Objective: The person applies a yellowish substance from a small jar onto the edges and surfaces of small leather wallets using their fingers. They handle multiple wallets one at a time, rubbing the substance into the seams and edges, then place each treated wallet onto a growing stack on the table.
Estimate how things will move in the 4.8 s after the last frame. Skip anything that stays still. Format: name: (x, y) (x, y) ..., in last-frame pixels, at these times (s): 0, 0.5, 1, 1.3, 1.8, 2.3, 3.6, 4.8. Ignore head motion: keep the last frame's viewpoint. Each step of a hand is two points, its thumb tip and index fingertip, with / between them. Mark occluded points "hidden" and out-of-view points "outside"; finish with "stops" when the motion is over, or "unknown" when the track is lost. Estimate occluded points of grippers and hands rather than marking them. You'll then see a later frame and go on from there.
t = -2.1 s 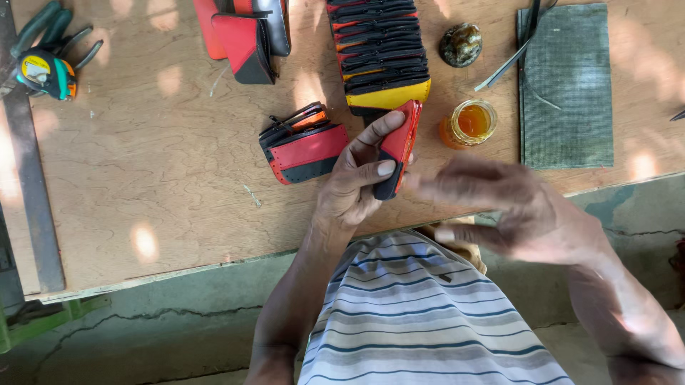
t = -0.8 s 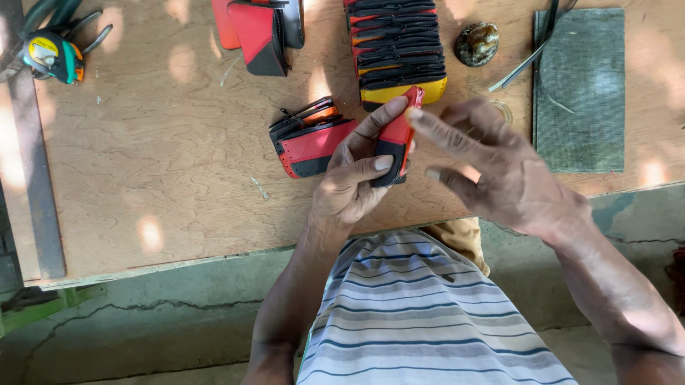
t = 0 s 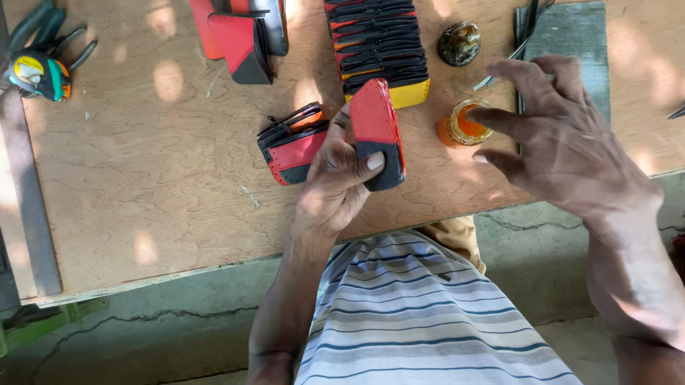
red and black leather wallet: (378, 135) (375, 148) (379, 140) (376, 136) (369, 133) (365, 133) (373, 136) (341, 193)
left hand: (375, 160)/(361, 101) (379, 146)/(385, 131) (375, 143)/(387, 130) (370, 143)/(373, 124) (367, 135)/(370, 122) (363, 133)/(364, 120) (372, 138)/(377, 126) (345, 197)/(371, 164)
right hand: (484, 164)/(472, 122) (501, 167)/(501, 130) (434, 215)/(409, 164) (439, 187)/(399, 160) (444, 173)/(392, 160) (450, 174)/(391, 162) (441, 182)/(404, 155) (427, 199)/(396, 162)

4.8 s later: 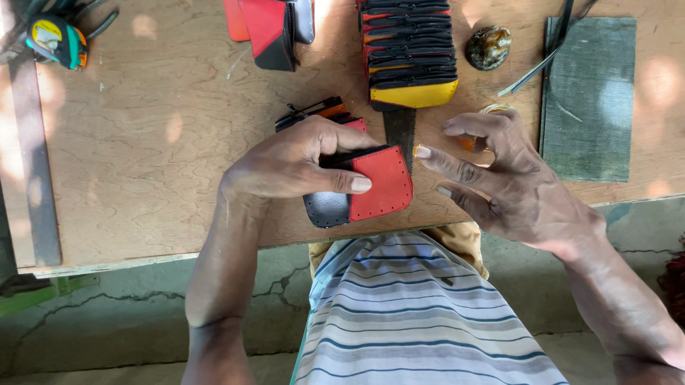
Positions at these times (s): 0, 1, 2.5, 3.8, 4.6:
red and black leather wallet: (361, 187) (362, 193) (366, 180) (366, 157) (369, 167)
left hand: (366, 192)/(393, 160) (371, 198)/(393, 168) (375, 184)/(400, 150) (370, 164)/(381, 122) (375, 174)/(396, 130)
right hand: (444, 202)/(422, 161) (469, 184)/(435, 175) (473, 191)/(425, 176) (471, 184)/(429, 175) (449, 183)/(418, 149)

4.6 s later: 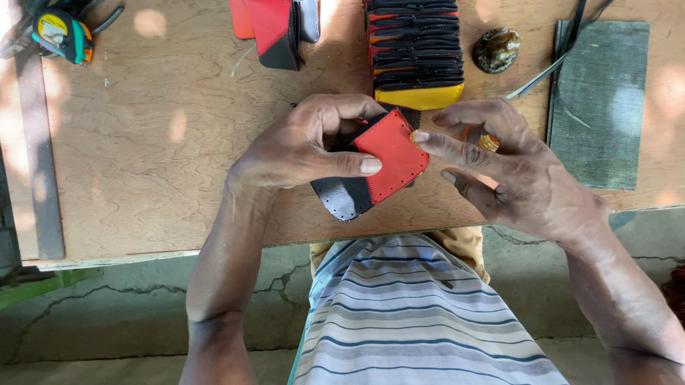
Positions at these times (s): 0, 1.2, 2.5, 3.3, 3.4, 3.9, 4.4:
red and black leather wallet: (371, 165) (377, 142) (369, 125) (359, 104) (359, 101) (357, 91) (358, 89)
left hand: (378, 171)/(400, 128) (381, 149)/(386, 105) (371, 130)/(365, 89) (364, 108)/(351, 72) (364, 104)/(351, 61) (362, 96)/(353, 50) (362, 97)/(352, 52)
right hand: (452, 182)/(421, 147) (439, 193)/(419, 134) (436, 191)/(403, 153) (438, 191)/(425, 132) (435, 190)/(413, 137) (443, 184)/(400, 144) (437, 174)/(404, 131)

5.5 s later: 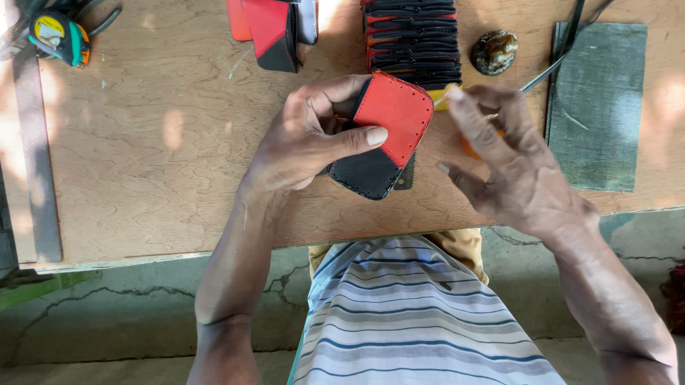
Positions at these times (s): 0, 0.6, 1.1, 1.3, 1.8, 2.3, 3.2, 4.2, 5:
red and black leather wallet: (382, 136) (376, 130) (383, 151) (382, 148) (383, 131) (397, 96) (415, 156) (395, 181) (395, 170)
left hand: (383, 138)/(395, 85) (370, 128)/(374, 115) (380, 144)/(393, 120) (379, 140)/(391, 118) (381, 140)/(393, 109) (368, 112)/(391, 87) (400, 164)/(422, 144) (386, 186)/(409, 169) (382, 178)/(406, 155)
right hand: (441, 171)/(446, 98) (547, 128)/(597, 48) (457, 188)/(441, 131) (470, 156)/(438, 126) (528, 170)/(543, 129) (509, 181)/(500, 138) (551, 187)/(579, 127) (479, 224)/(477, 174) (464, 227)/(450, 155)

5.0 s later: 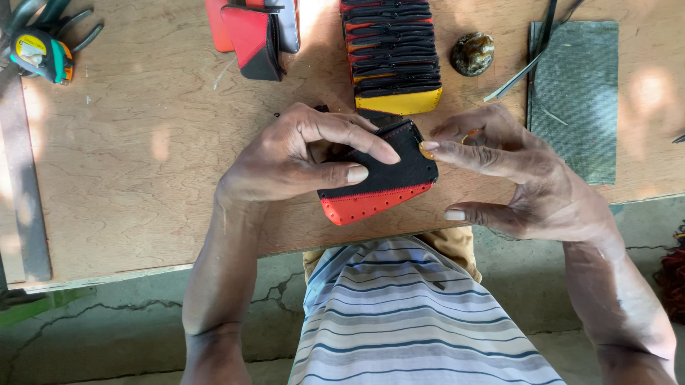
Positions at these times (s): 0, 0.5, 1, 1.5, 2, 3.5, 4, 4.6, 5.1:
red and black leather wallet: (378, 173) (373, 153) (376, 146) (373, 136) (373, 129) (380, 117) (364, 92) (353, 75) (345, 71)
left hand: (365, 181)/(388, 157) (356, 172)/(375, 138) (358, 171)/(372, 133) (359, 162)/(368, 125) (359, 157)/(367, 119) (362, 140)/(372, 95) (350, 128)/(349, 72) (354, 113)/(333, 62) (351, 110)/(323, 63)
right hand: (450, 226)/(431, 156) (460, 231)/(445, 184) (437, 213)/(436, 121) (427, 206)/(426, 116) (421, 235)/(396, 180) (420, 212)/(406, 127) (420, 208)/(406, 136) (418, 188)/(421, 106) (404, 181)/(391, 117)

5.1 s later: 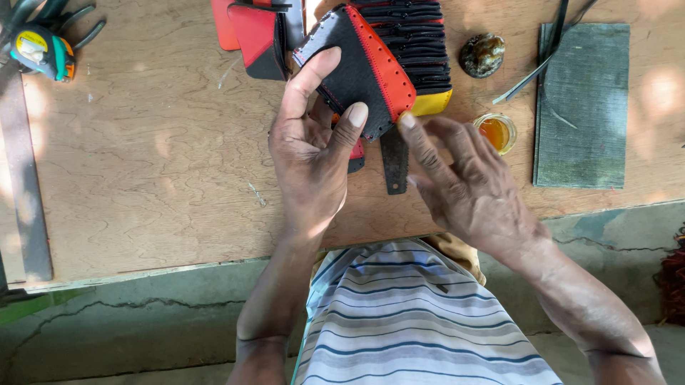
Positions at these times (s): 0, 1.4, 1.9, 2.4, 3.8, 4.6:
red and black leather wallet: (359, 73) (360, 72) (392, 109) (433, 121) (428, 106) (417, 110)
left hand: (364, 112)/(336, 64) (369, 108)/(337, 65) (375, 126)/(350, 83) (430, 125)/(434, 111) (429, 112)/(435, 95) (344, 168)/(338, 107)
right hand: (413, 184)/(403, 119) (405, 192)/(380, 144) (492, 151)/(509, 104) (525, 138)/(553, 90) (519, 145)/(540, 98) (493, 175)/(498, 119)

